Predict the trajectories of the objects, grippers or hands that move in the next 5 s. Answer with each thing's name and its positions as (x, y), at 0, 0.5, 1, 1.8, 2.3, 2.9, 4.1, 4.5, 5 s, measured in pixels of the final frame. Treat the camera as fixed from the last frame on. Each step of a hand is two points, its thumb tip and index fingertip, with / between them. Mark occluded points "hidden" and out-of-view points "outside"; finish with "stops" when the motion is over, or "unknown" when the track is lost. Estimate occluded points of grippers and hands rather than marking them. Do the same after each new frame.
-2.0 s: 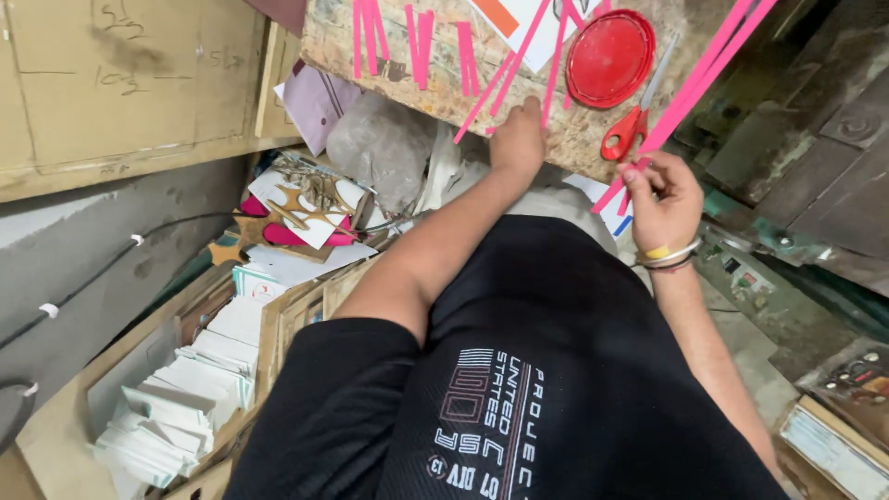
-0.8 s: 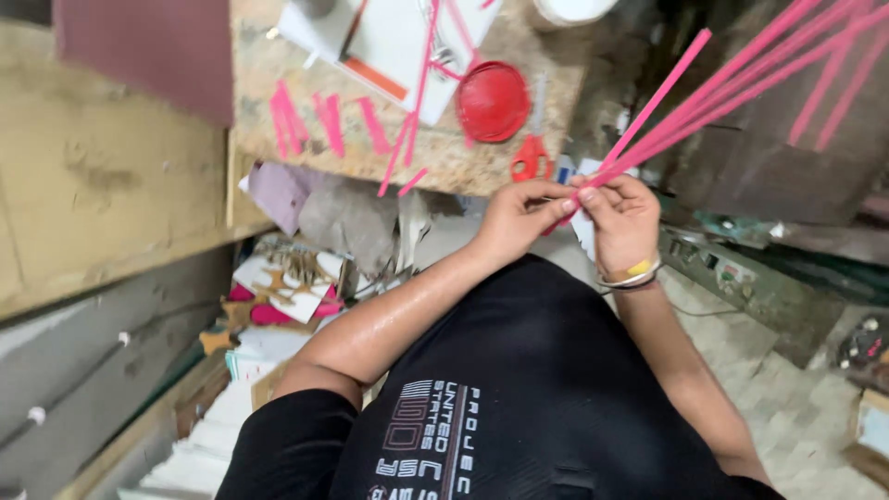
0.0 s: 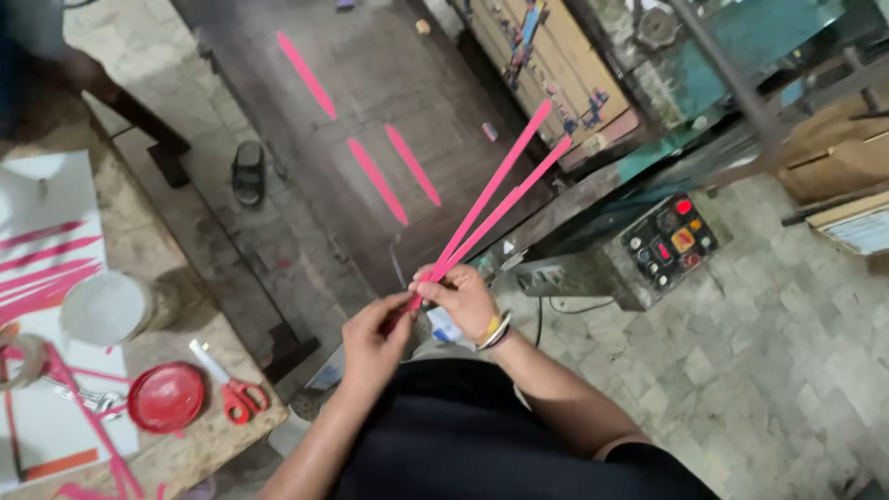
bundle of long pink strips: (489, 208) (486, 179) (464, 240) (457, 235) (414, 176) (405, 199) (416, 178) (274, 282) outside
left hand: (408, 312)/(405, 294) (426, 283)/(420, 268) (410, 274)/(407, 264) (400, 281)/(397, 274) (407, 274)/(393, 267) (432, 303)/(427, 279) (415, 328)/(392, 294) (301, 389)/(298, 378) outside
right hand: (423, 287)/(418, 279) (431, 266)/(425, 261) (415, 268)/(411, 258) (399, 275)/(397, 267) (407, 243)/(405, 244) (424, 238)/(419, 240) (411, 273)/(395, 256) (295, 385)/(273, 373) (238, 407)/(258, 383)

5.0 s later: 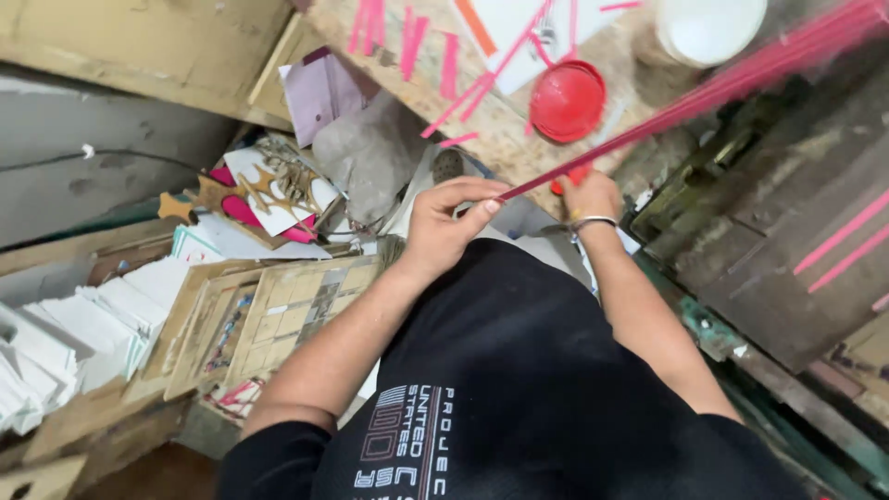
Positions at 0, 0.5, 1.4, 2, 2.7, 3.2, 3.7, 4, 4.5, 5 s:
red-handled scissors: (586, 160) (563, 190) (508, 175) (495, 163) (554, 180) (437, 47) stops
bundle of long pink strips: (702, 100) (639, 40) (621, 142) (562, 155) (565, 140) stops
bunch of short pink strips: hidden hidden hidden hidden (463, 161) (488, 141) (506, 159) (523, 177) (545, 186) (545, 183)
small pile of short pink strips: (368, 22) (368, 22) (368, 22) (368, 22) (368, 22) (368, 22) (368, 22) (372, 11) (358, 6) (352, 19)
small pile of short pink strips: (413, 43) (413, 43) (413, 43) (413, 43) (413, 43) (413, 43) (413, 43) (413, 43) (413, 43) (394, 21)
left hand: (492, 204)/(496, 194) (515, 132)/(521, 129) (514, 171)/(515, 173) (492, 178)/(493, 181) (462, 163)/(463, 165) (476, 150)/(479, 134) (487, 133)/(483, 106) (402, 41)/(386, 22) (364, 19)/(354, 8) (399, 32)/(389, 15)
right hand: (555, 174)/(577, 181) (560, 248)/(558, 233) (521, 236)/(526, 234) (494, 218)/(505, 234) (555, 224)/(563, 238) (526, 178)/(514, 169) (517, 143)/(504, 140) (537, 152)/(528, 147) (558, 168)/(547, 165) (557, 166)/(548, 163)

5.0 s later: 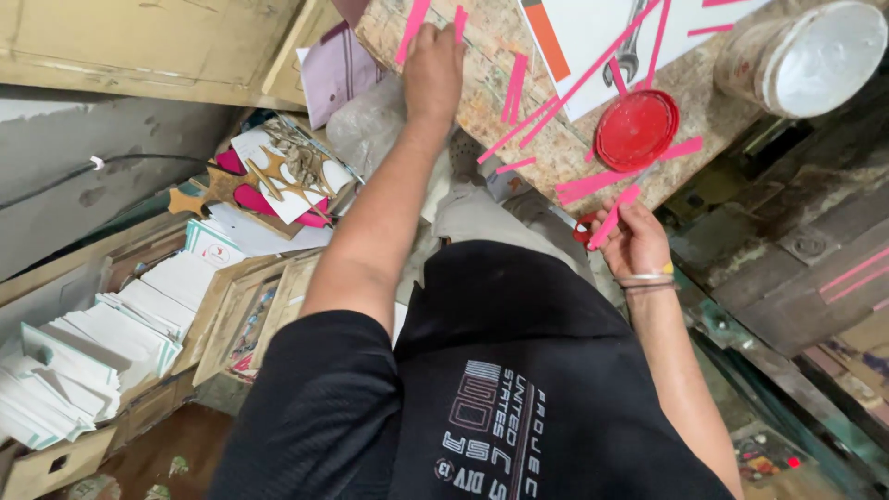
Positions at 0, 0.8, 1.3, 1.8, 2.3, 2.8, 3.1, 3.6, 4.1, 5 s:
bunch of short pink strips: (613, 219) (597, 205) (591, 198) (575, 194) (598, 211) (592, 203) (582, 191) (601, 214) (594, 235) (520, 173)
medium pink strip: (518, 129) (518, 129) (518, 129) (518, 129) (518, 129) (518, 129) (518, 129) (518, 129) (526, 129) (537, 138)
small pile of short pink strips: (460, 33) (449, 49) stops
left hand: (465, 46)/(454, 25) (589, 205)/(590, 164) (585, 200)/(587, 187) (572, 180)/(577, 182) (521, 87)/(518, 85) (551, 121)/(534, 91) (584, 186)/(586, 176) (540, 94)/(532, 86) (514, 170)/(505, 163) (512, 184)/(518, 165)
right hand: (627, 204)/(617, 199) (603, 192)/(598, 181) (593, 184)/(586, 185) (582, 189)/(577, 190) (604, 193)/(594, 190) (597, 199)/(591, 184) (582, 190)/(583, 173) (605, 205)/(609, 191) (601, 227)/(597, 221) (528, 159)/(526, 159)

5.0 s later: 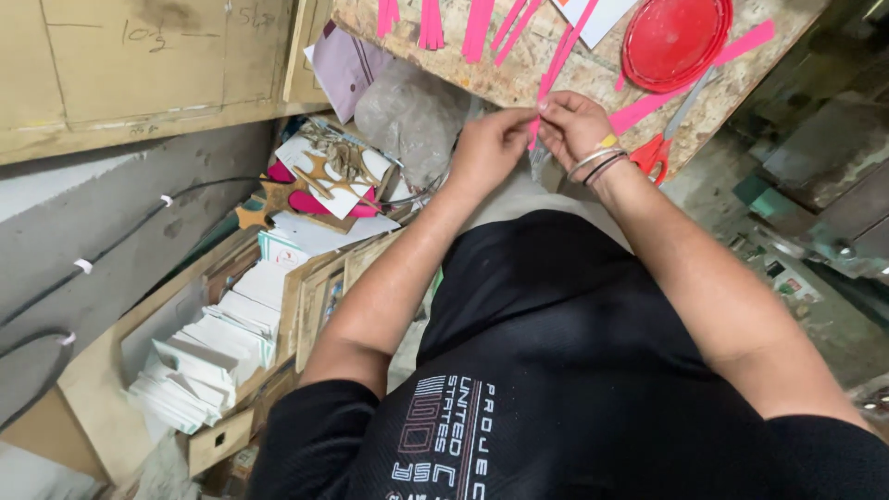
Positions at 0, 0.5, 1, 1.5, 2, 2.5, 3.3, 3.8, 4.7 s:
red-handled scissors: (665, 137) (665, 137) (665, 137) (665, 137) (669, 139) (630, 176) (590, 102) (593, 100) (589, 94)
bunch of short pink strips: (538, 122) (535, 102) (532, 106) (526, 112) (514, 115) hidden hidden hidden hidden
medium pink strip: (550, 78) (557, 66) (557, 65) (559, 64) (543, 70) (550, 58) stops
left hand: (529, 138)/(532, 115) (530, 142)/(529, 123) (518, 139)/(527, 123) (537, 83)/(541, 91) (525, 83)/(526, 94) (531, 77)/(534, 87) (540, 75)/(540, 88) (535, 69)/(534, 79) (536, 70)/(534, 80)
right hand: (547, 103)/(544, 104) (541, 98)/(536, 99) (536, 104)/(531, 98) (528, 114)/(525, 106) (622, 175)/(646, 176) (627, 211)/(620, 205) (593, 138)/(593, 140) (599, 133)/(598, 142) (597, 123)/(599, 138)

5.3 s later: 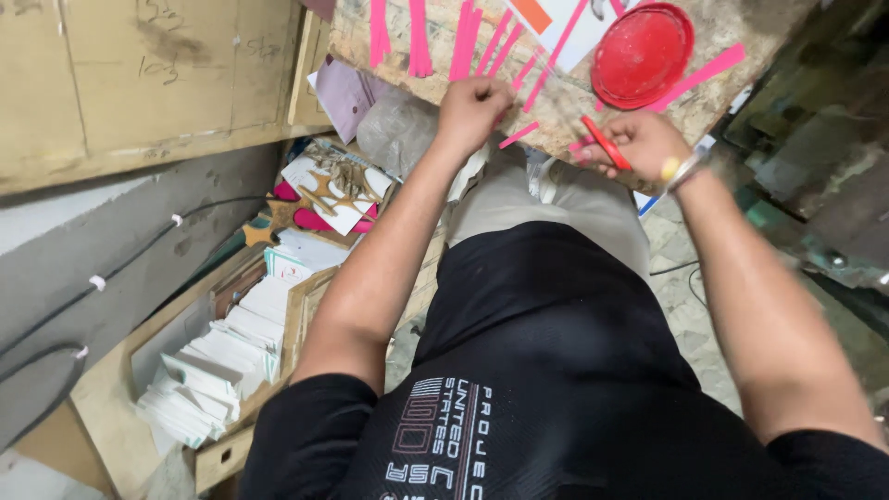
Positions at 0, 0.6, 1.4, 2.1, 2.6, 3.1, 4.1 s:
red-handled scissors: (586, 122) (658, 145) stops
bundle of long pink strips: (660, 103) (660, 103) (660, 103) (660, 103) (660, 103) (654, 94) (621, 136)
long pink strip: (564, 36) (564, 36) (564, 36) (576, 15) (715, 91) (840, 158) (813, 102)
left hand: (510, 94)/(509, 105) (596, 134)/(594, 133) (500, 43)/(491, 45) (550, 82)/(534, 52) (590, 154)/(579, 141) (590, 152)/(591, 141) (581, 207)/(567, 179)
right hand: (583, 157)/(589, 162) (631, 185)/(638, 181) (714, 227)/(715, 222) (643, 212)/(652, 200) (618, 138)/(603, 126) (782, 169)/(773, 172) (763, 173)/(759, 175)

